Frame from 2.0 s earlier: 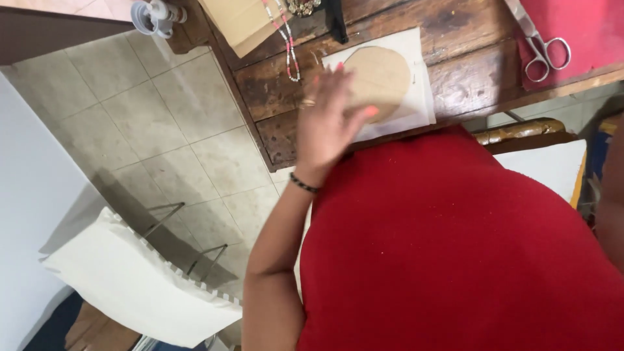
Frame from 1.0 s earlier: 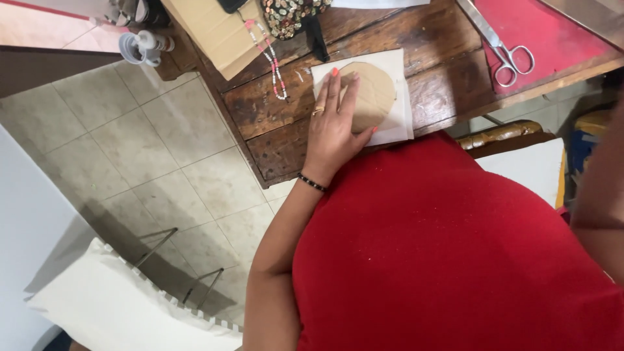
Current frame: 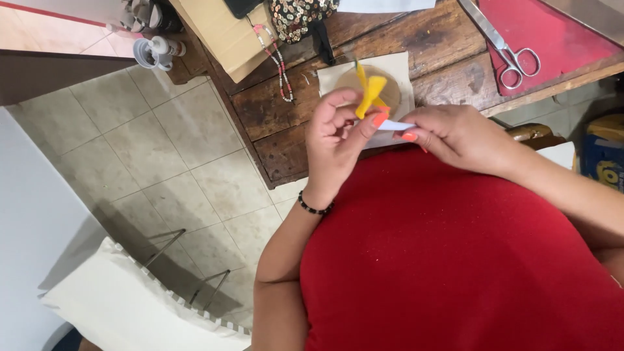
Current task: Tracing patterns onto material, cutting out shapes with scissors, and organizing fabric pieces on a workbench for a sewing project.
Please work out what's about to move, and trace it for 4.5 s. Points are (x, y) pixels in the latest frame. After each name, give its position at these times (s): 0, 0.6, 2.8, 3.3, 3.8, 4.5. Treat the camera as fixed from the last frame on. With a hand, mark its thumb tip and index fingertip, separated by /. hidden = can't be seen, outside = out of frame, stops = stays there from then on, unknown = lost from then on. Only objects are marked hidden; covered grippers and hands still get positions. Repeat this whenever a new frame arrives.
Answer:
white pen with red accents: (395, 126) (431, 129) hidden (395, 56) (390, 56) (349, 57)
yellow fabric scrap: (371, 94) (406, 121) hidden hidden hidden hidden
left hand: (379, 120)/(362, 91) (417, 143)/(390, 87) (341, 136)/(349, 123) (390, 128)/(375, 93) (391, 127)/(376, 95) (379, 120)/(375, 95)
right hand: (411, 131)/(403, 133) (426, 143)/(422, 120) unknown

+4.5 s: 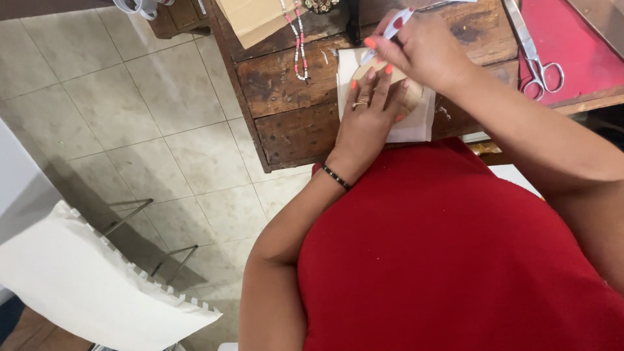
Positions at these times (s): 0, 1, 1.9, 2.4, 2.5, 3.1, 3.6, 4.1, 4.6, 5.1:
white pen with red accents: (387, 35) (451, 48) (464, 104) (380, 69) (377, 71) (482, 95) (384, 146) (401, 151) (415, 142) (428, 136)
left hand: (399, 111)/(403, 83) (394, 114)/(403, 80) (370, 107)/(402, 79) (385, 104)/(394, 92) (384, 106)/(394, 95) (400, 89)/(396, 87) (369, 80)/(373, 90) (399, 83)/(376, 85) (391, 87)/(382, 85) (385, 89)/(376, 90)
right hand: (369, 42)/(385, 49) (434, 48)/(438, 47) (442, 101)/(444, 95) (364, 74)/(374, 63) (362, 73)/(372, 67) (478, 81)/(483, 86) (369, 136)/(368, 130) (386, 150)/(386, 143) (406, 147)/(404, 139) (417, 142)/(414, 135)

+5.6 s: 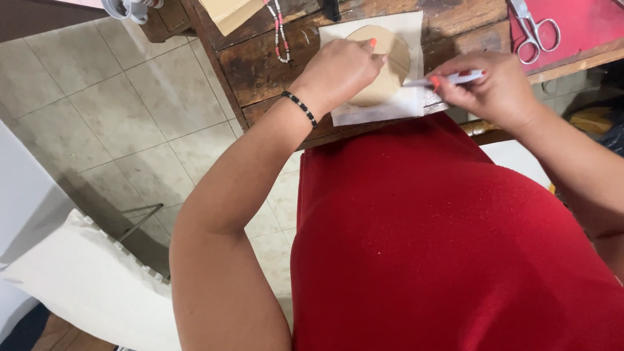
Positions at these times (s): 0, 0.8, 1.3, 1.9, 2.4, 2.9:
white pen with red accents: (446, 80) (460, 7) (458, 12) (459, 18) (462, 44) (481, 55)
left hand: (353, 62)/(367, 66) (334, 74)/(377, 57) (337, 73)/(376, 56) (336, 73)/(376, 56) (334, 72)/(375, 56) (344, 73)/(375, 54)
right hand: (431, 84)/(436, 79) (434, 18)/(437, 15) (430, 29)/(427, 23) (431, 37)/(425, 29) (437, 56)/(434, 47) (459, 68)/(470, 55)

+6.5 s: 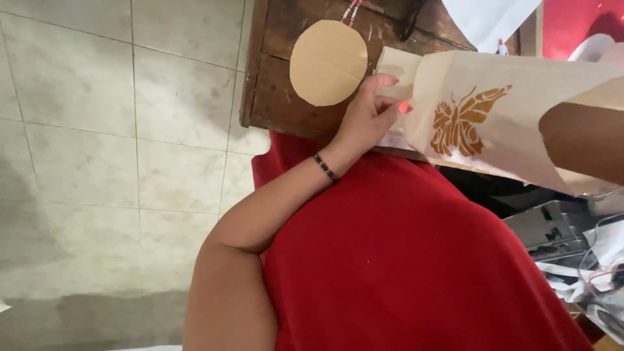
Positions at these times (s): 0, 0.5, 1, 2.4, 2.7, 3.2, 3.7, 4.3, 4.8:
pinned cream and white fabric square: (398, 88) (398, 88) (398, 88) (398, 88) (397, 104) (444, 92) (421, 86) (517, 103) outside
cream fabric bag with gold butterfly: (492, 117) (480, 128) (451, 115) hidden hidden hidden hidden hidden outside
metal scissors: (476, 120) (476, 120) (476, 120) (476, 120) (477, 119) (470, 126) (462, 158) (524, 154) (496, 169)
left hand: (403, 110)/(396, 84) (382, 94)/(383, 77) (363, 91)/(379, 72) (394, 93)/(415, 49) (390, 86)/(415, 31) (449, 71)/(432, 53) (414, 109)/(399, 90) (511, 140)/(498, 86) outside

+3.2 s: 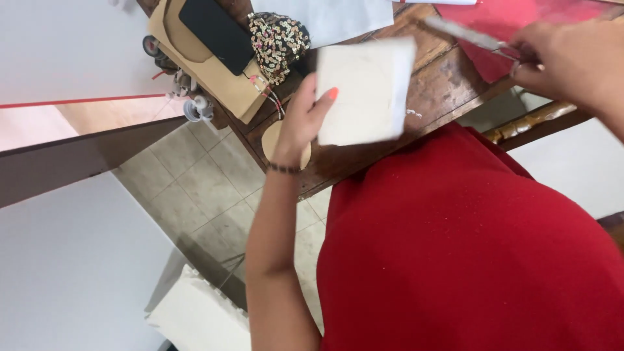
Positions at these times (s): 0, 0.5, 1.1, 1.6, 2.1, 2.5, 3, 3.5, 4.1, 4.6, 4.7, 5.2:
pinned cream and white fabric square: (364, 93) (369, 88) (363, 85) (357, 47) (344, 54) (337, 58) (343, 61) (341, 66) (336, 75) (347, 91) (350, 101) (338, 88)
metal scissors: (483, 41) (470, 95) (479, 68) (443, 118) (436, 102) (441, 106) (440, 108) (437, 111) (439, 107) (427, 124) (418, 137) (433, 129)
left hand: (335, 94)/(332, 83) (368, 115)/(363, 102) (367, 124)/(347, 87) (328, 90)/(296, 58) (315, 101)/(283, 69) (310, 97)/(271, 59) (318, 105)/(301, 79) (315, 108)/(297, 80) (341, 125)/(299, 88) (335, 139)/(302, 113) stops
right hand: (518, 68)/(521, 49) (458, 130)/(458, 123) (439, 105)/(459, 94) (440, 178)/(443, 134) (435, 157)/(451, 121) (442, 159)/(454, 128) (447, 168)/(457, 132) (446, 164)/(455, 130) (428, 159)/(441, 139) (422, 161)/(440, 151) (421, 166)/(440, 155) (429, 168)/(441, 157)

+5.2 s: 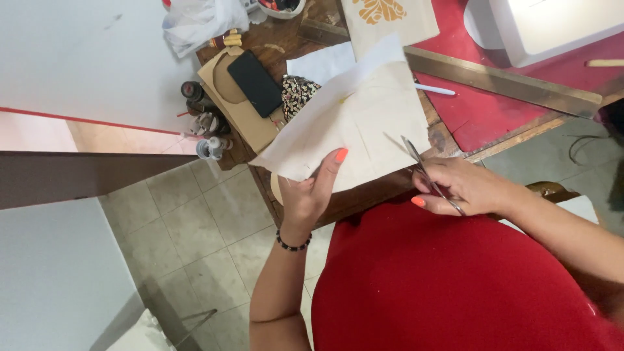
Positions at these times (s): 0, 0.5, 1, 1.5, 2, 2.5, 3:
pinned cream and white fabric square: (351, 125) (347, 146) (347, 146) (368, 133) (360, 130) (350, 122) (351, 140)
metal scissors: (421, 168) (417, 159) (417, 162) (419, 171) (418, 171) (413, 169) (417, 153)
left hand: (345, 162)/(324, 137) (351, 175)/(322, 150) (349, 171)/(325, 150) (344, 163)/(340, 144) (341, 159)/(337, 140) (336, 155)/(333, 140) (363, 172)/(362, 165)
right hand: (417, 201)/(427, 194) (413, 197)/(425, 193) (411, 199)/(426, 193) (419, 196)/(433, 191) (421, 191)/(426, 187) (415, 193)/(427, 189) (405, 180)/(411, 182)

